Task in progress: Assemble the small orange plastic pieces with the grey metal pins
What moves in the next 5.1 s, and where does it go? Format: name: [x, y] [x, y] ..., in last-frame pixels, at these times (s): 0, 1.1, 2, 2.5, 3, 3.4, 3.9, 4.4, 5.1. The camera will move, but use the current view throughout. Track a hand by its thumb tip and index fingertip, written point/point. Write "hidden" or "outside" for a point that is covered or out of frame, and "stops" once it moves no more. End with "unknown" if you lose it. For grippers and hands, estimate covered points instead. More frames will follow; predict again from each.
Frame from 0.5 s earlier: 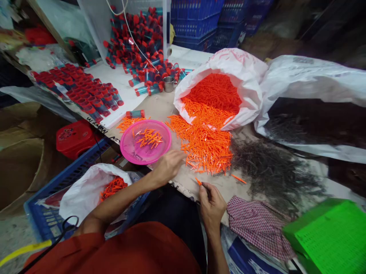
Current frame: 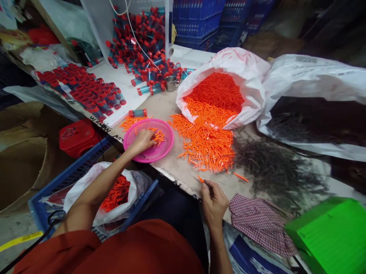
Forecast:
left hand: [155, 141]/[155, 140] [166, 147]/[169, 143] [168, 149]/[169, 144] [167, 148]/[166, 144] [166, 148]/[165, 143] [167, 148]/[166, 144] [167, 149]/[166, 143] [166, 149]/[166, 143] [162, 144]/[162, 139]

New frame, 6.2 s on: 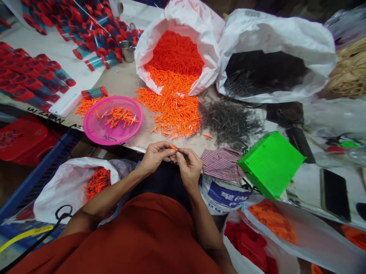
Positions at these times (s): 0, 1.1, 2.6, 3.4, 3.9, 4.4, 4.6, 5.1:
small orange plastic piece with grey metal pin: [174, 148] [174, 147] [173, 143] [174, 142] [173, 144] [172, 144] [170, 143] [169, 141]
left hand: [177, 150]/[175, 149] [176, 150]/[176, 150] [176, 145]/[175, 145] [175, 146]/[174, 146] [175, 146]/[173, 147] [173, 146]/[173, 146] [174, 147]/[173, 145] [172, 144]/[172, 144]

